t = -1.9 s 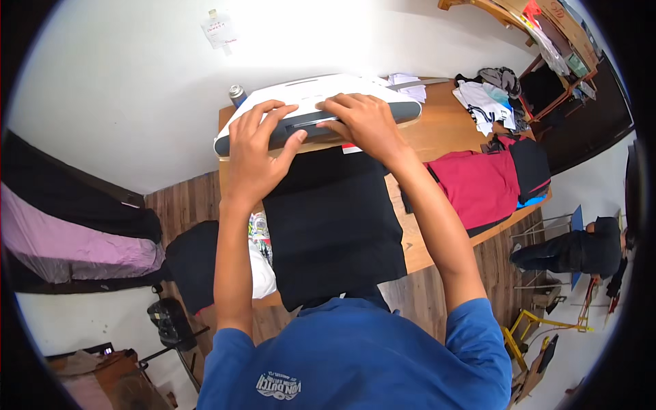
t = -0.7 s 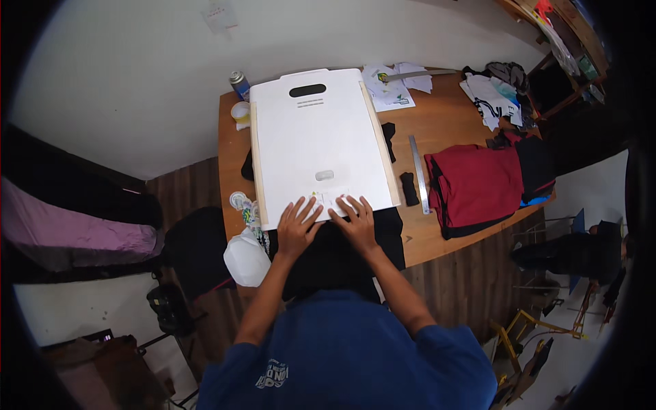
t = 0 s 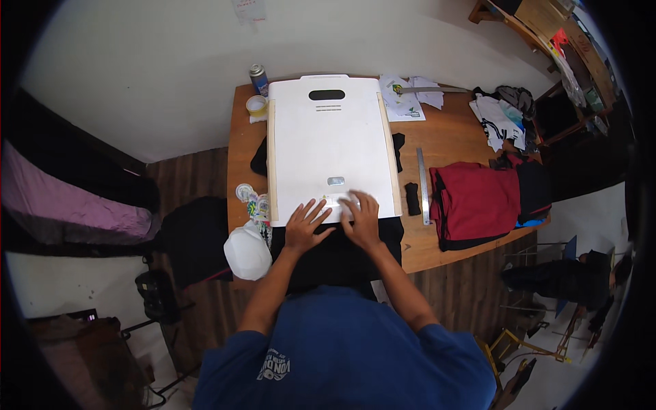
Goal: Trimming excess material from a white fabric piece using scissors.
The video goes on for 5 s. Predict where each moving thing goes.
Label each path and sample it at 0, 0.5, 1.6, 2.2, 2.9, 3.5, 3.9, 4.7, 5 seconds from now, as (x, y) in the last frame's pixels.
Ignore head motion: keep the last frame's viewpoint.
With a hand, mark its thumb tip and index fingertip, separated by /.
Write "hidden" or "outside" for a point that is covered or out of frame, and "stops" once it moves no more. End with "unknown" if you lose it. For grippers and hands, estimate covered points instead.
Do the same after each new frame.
white folded paper bowl: (248, 252) (248, 252) (260, 232) (297, 187) (327, 165) stops
dark thread snips: hidden hidden (272, 236) (272, 236) (272, 236) (272, 236) (272, 236) (259, 238) (264, 248)
left hand: (326, 226)/(325, 208) (327, 230)/(327, 211) (266, 258)/(262, 256) (286, 224)/(282, 218) (290, 254)/(282, 234) (284, 267)/(280, 260) (271, 233)/(266, 228) (283, 238)/(271, 230) (285, 254)/(274, 247)
right hand: (342, 211)/(341, 199) (341, 192)/(339, 177) (358, 169)/(365, 153) (345, 177)/(353, 159) (348, 175)/(352, 163) (358, 171)/(362, 158) (377, 178)/(381, 168) (366, 262)/(366, 256) (303, 259)/(303, 251)

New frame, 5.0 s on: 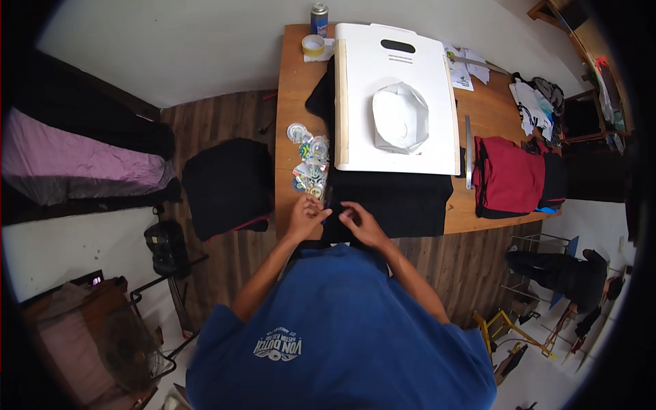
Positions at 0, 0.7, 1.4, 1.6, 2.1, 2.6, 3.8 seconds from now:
dark thread snips: (328, 198) (387, 164) stops
left hand: (321, 208)/(311, 200) (313, 191)/(307, 184) (312, 179)/(312, 164) (311, 186)/(311, 174) (307, 166)/(305, 158) (300, 143)/(288, 132) (290, 141)/(281, 141)
right hand: (339, 215)/(339, 206) (382, 165)/(385, 153) (374, 175)/(381, 151) stops

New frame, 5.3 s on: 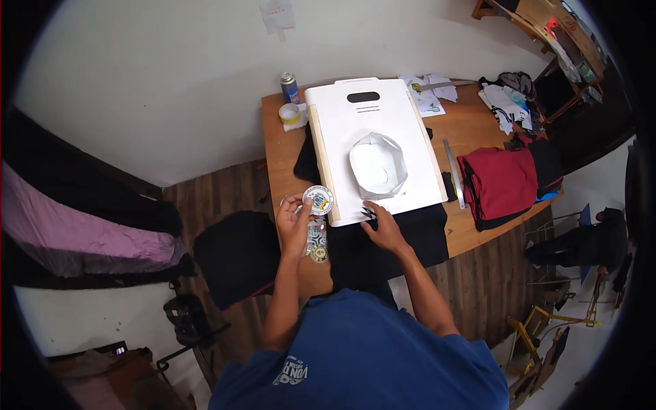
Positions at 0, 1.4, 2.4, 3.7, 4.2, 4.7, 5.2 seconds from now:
white folded paper bowl: (377, 166) (377, 166) (377, 166) (377, 166) (377, 166) (372, 166) (369, 183)
dark thread snips: (368, 213) (396, 207) (390, 184) (391, 181) (389, 180) (393, 180) (400, 186)
round white logo patch: (318, 200) (375, 215) (383, 180) (389, 171) (388, 172) (367, 176) (363, 207)
left hand: (303, 198)/(302, 196) (367, 207)/(368, 205) (370, 182)/(371, 182) (378, 176)/(376, 179) (377, 177)/(375, 179) (356, 179)/(348, 179) (354, 208)/(337, 199)
right hand: (361, 223)/(364, 203) (373, 207)/(373, 204) (392, 189)/(379, 197) (394, 176)/(387, 193) (392, 177)/(384, 193) (395, 169)/(386, 185) (402, 192)/(389, 191)

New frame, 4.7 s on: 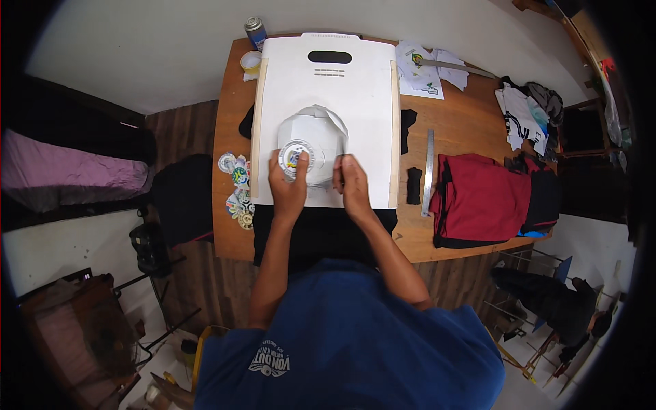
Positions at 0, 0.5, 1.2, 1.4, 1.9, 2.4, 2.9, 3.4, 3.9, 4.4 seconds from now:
white folded paper bowl: (315, 145) (317, 158) (327, 166) stops
dark thread snips: (341, 164) (355, 169) (348, 177) (335, 175) (332, 180) (332, 182) (332, 181) (330, 180) (327, 180) (340, 170)
round white logo patch: (296, 159) (293, 185) (309, 182) (306, 178) (308, 179) stops
left hand: (298, 152)/(293, 149) (295, 180)/(283, 165) (314, 179)/(316, 175) (311, 173)/(314, 170) unknown
right hand: (345, 153)/(332, 166) (355, 177)/(343, 171) (332, 176)/(326, 175) (341, 181)/(323, 184) (338, 185)/(321, 193) (335, 186)/(320, 194) (336, 186)/(320, 195) (334, 186)/(318, 192) (331, 185)/(318, 194) (335, 176)/(325, 184)

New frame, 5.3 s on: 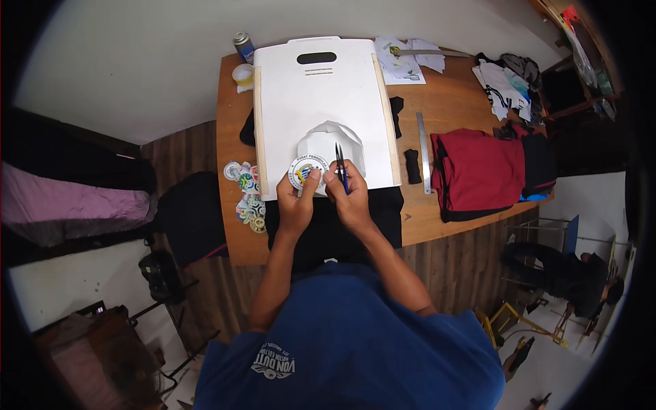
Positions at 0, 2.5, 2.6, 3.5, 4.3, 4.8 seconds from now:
right hand: (324, 172)/(324, 172) (345, 178)/(328, 186) (344, 177)/(329, 186) (344, 176)/(328, 185) (348, 176)/(331, 186) (348, 177)/(331, 190)

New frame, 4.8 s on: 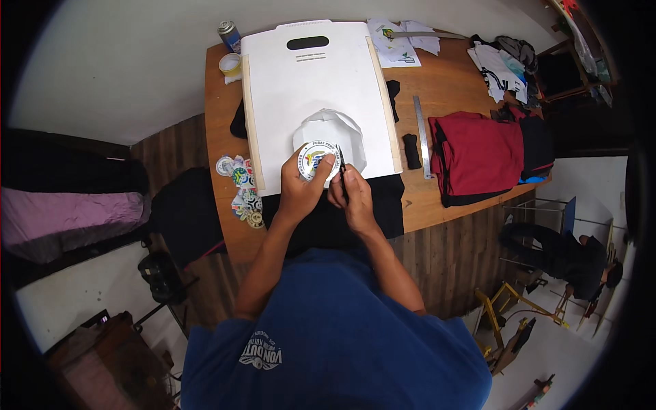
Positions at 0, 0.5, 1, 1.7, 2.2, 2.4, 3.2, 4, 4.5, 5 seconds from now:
right hand: (348, 166)/(330, 180) (348, 165)/(331, 178) (347, 166)/(330, 178) (352, 163)/(333, 175) (331, 161)/(330, 164) (327, 171)/(326, 171) (341, 178)/(323, 185) stops

